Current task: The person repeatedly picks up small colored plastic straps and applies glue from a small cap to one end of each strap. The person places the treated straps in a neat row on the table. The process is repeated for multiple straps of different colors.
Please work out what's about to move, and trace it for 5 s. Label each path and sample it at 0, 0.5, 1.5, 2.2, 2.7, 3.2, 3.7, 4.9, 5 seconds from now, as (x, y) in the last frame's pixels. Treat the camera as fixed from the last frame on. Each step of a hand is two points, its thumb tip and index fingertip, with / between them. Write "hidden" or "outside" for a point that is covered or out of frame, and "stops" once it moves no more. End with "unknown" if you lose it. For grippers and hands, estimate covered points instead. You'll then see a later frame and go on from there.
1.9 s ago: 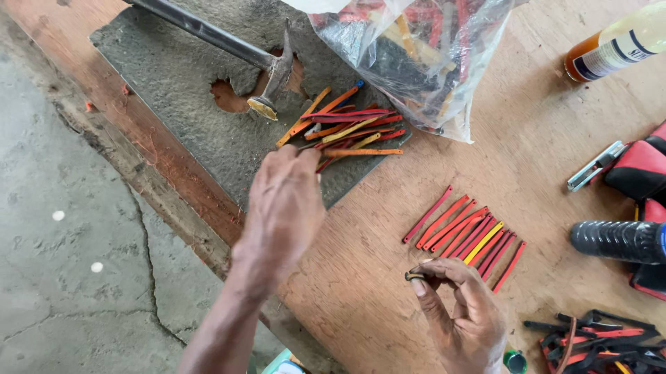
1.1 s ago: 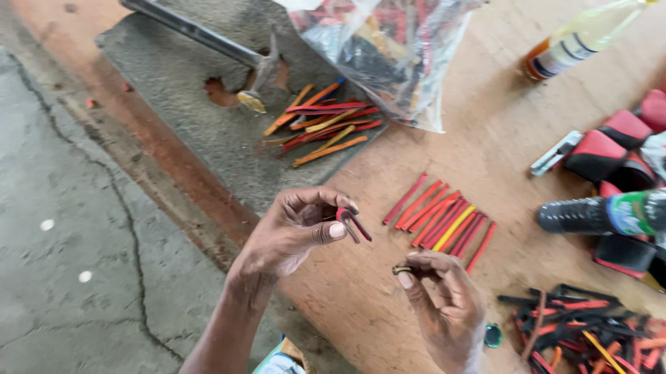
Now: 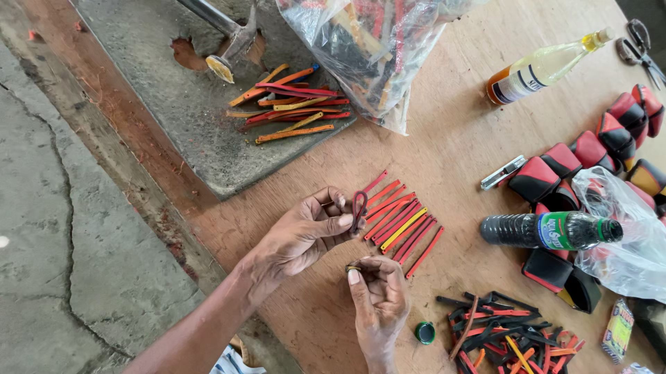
dark red strap: (359, 208) (360, 209) (368, 191) (382, 176) stops
brown strap: (466, 327) (466, 327) (466, 327) (466, 327) (466, 327) (466, 327) (473, 284) (435, 283) (438, 292)
small folded yellowish glue applicator: (354, 268) (353, 267) (347, 265) (348, 264) (371, 280) (427, 334) (444, 347) (448, 305) (452, 308)
left hand: (346, 218)/(340, 208) (348, 217)/(343, 208) (342, 218)/(343, 207) (324, 153)/(333, 138) (388, 235)/(394, 228) (441, 292)/(452, 289) (462, 286)/(459, 282) (424, 290)/(426, 283) (429, 298)/(430, 290)
right hand: (356, 274)/(367, 263) (356, 274)/(367, 262) (351, 274)/(362, 260) (351, 272)/(358, 262) (371, 291)/(379, 281) (421, 345)/(434, 341) (442, 356)/(453, 352) (444, 311)/(455, 305) (448, 315)/(458, 307)

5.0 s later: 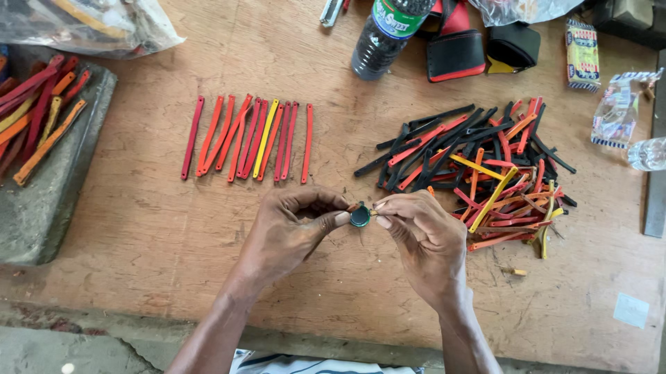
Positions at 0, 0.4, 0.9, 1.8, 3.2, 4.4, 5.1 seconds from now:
brown strap: (352, 208) (366, 220) (368, 222) (353, 260) (347, 256) (344, 253) (327, 242)
small folded yellowish glue applicator: (377, 212) (381, 211) (378, 213) (368, 207) (367, 204) (365, 205) (366, 214)
left hand: (348, 219)/(350, 207) (360, 228)/(359, 224) (360, 229)/(361, 223) (350, 222)/(356, 213) (345, 216)/(351, 211) (342, 215)/(348, 210) (331, 207)/(332, 198)
right hand: (378, 221)/(380, 208) (384, 216)/(392, 199) (382, 220)/(386, 203) (371, 217)/(379, 207) (370, 213)/(384, 199) (367, 211)/(380, 198) (368, 221)/(373, 210)

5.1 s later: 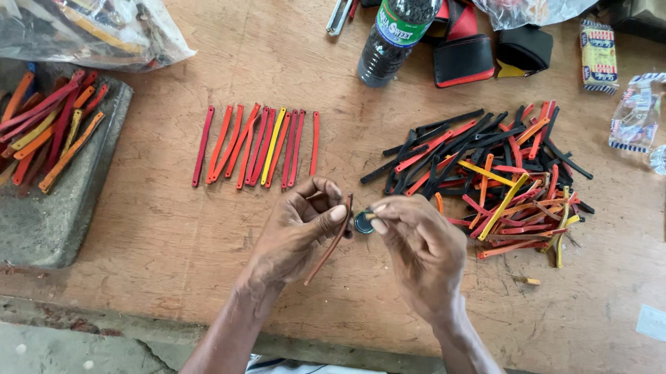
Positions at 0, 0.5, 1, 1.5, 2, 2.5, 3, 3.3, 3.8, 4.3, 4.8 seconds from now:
brown strap: (333, 244) (344, 236) (346, 235) (345, 229) (347, 224) (352, 223) (355, 216) (347, 206) (352, 204) (347, 193) (349, 192)
small folded yellowish glue applicator: (371, 216) (360, 190) (366, 190) (357, 224) (357, 207) (364, 207) (365, 216) (361, 225) (361, 210) (362, 244) (361, 241)
left hand: (339, 210)/(340, 201) (341, 220)/(340, 199) (341, 221)/(340, 198) (338, 218)/(340, 192) (339, 225)/(339, 188) (343, 232)/(345, 185) (346, 238)/(343, 182) (342, 230)/(340, 188) (342, 234)/(341, 194) (345, 234)/(341, 179) (346, 235)/(342, 178)
right hand: (374, 223)/(378, 212) (363, 198)/(372, 185) (368, 199)/(378, 185) (355, 230)/(364, 217) (356, 213)/(368, 198) (367, 214)/(378, 201) (367, 223)/(379, 208) (363, 231)/(375, 218) (364, 215)/(376, 202) (359, 250)/(369, 238) (358, 244)/(373, 231)

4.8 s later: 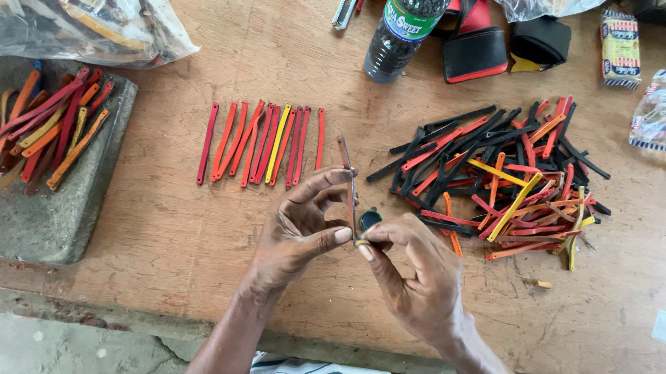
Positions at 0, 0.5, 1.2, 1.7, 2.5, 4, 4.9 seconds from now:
brown strap: (351, 191) (341, 182) (317, 208) (318, 205) (313, 201) hidden (356, 260)
small folded yellowish glue applicator: (362, 242) (364, 243) (382, 223) (366, 232) (376, 232) (379, 216) (381, 214)
left hand: (348, 236)/(344, 178) (345, 227)/(332, 162) (342, 230)/(319, 167) (343, 226)/(320, 163) (342, 223)/(317, 157) (319, 244)/(323, 235) (358, 233)/(362, 223)
right hand: (360, 244)/(375, 232) (362, 250)/(374, 237) (381, 230)/(399, 217) (366, 238)/(382, 230) (373, 237)/(394, 227) (386, 226)/(381, 212) (387, 225)/(401, 210)

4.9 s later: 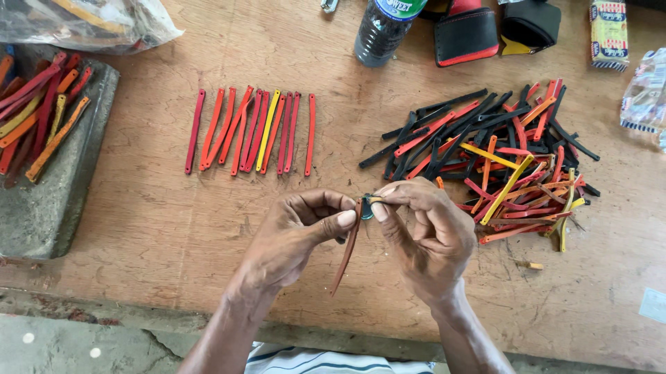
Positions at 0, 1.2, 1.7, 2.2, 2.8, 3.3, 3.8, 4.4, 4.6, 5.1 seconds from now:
brown strap: (350, 247) (345, 245) (345, 245) (346, 246) (346, 236) (343, 228) (340, 230) (342, 225) stops
small folded yellowish glue applicator: (375, 199) (365, 198) (361, 195) (370, 189) (362, 214) (353, 231) (358, 192) (356, 186) (354, 190) (358, 202)
left hand: (351, 220)/(355, 210) (344, 211)/(349, 203) (341, 208)/(348, 203) (342, 212)/(348, 205) (340, 207)/(345, 200) (335, 201)/(340, 193) (333, 202)/(328, 187) (336, 211)/(334, 184) (337, 213)/(336, 178) (334, 221)/(332, 177)
right hand: (380, 210)/(395, 195) (371, 205)/(378, 194) (363, 205)/(371, 196) (375, 194)/(385, 184) (360, 221)/(369, 211) (354, 236)/(362, 227) (363, 203)/(370, 187) (360, 195)/(369, 181) (358, 197)/(366, 185) (363, 212)/(370, 202)

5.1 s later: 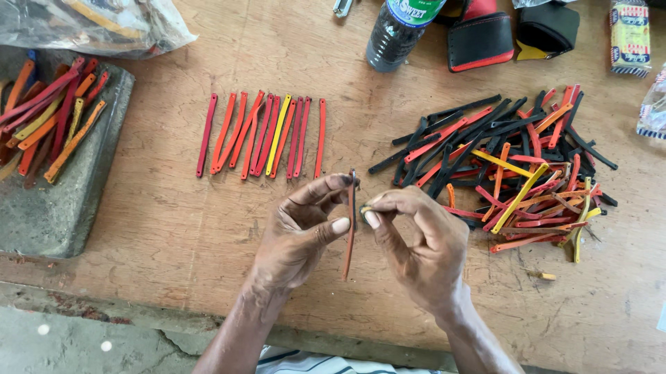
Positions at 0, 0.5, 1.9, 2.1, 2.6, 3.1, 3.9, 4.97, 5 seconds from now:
brown strap: (352, 225) (352, 223) (351, 213) (348, 204) (349, 201) (349, 200) (348, 191) (333, 152) (335, 148)
small folded yellowish glue applicator: (366, 209) (366, 218) (359, 223) (357, 249) (359, 230) (361, 234) (365, 230) (357, 222) (358, 220)
left hand: (342, 227)/(341, 183) (343, 230)/(342, 181) (349, 236)/(340, 167) (346, 234)/(334, 161) (349, 243)/(335, 156) (351, 247)/(336, 155) (356, 239)/(329, 151) (325, 189)/(335, 122) (326, 184)/(338, 118)
right hand: (371, 219)/(378, 208) (366, 226)/(374, 215) (362, 232)/(371, 220) (358, 257)/(365, 248) (362, 240)/(373, 228) (364, 242)/(372, 229) (370, 239)/(378, 225) (362, 229)/(368, 220) (362, 227)/(368, 218)

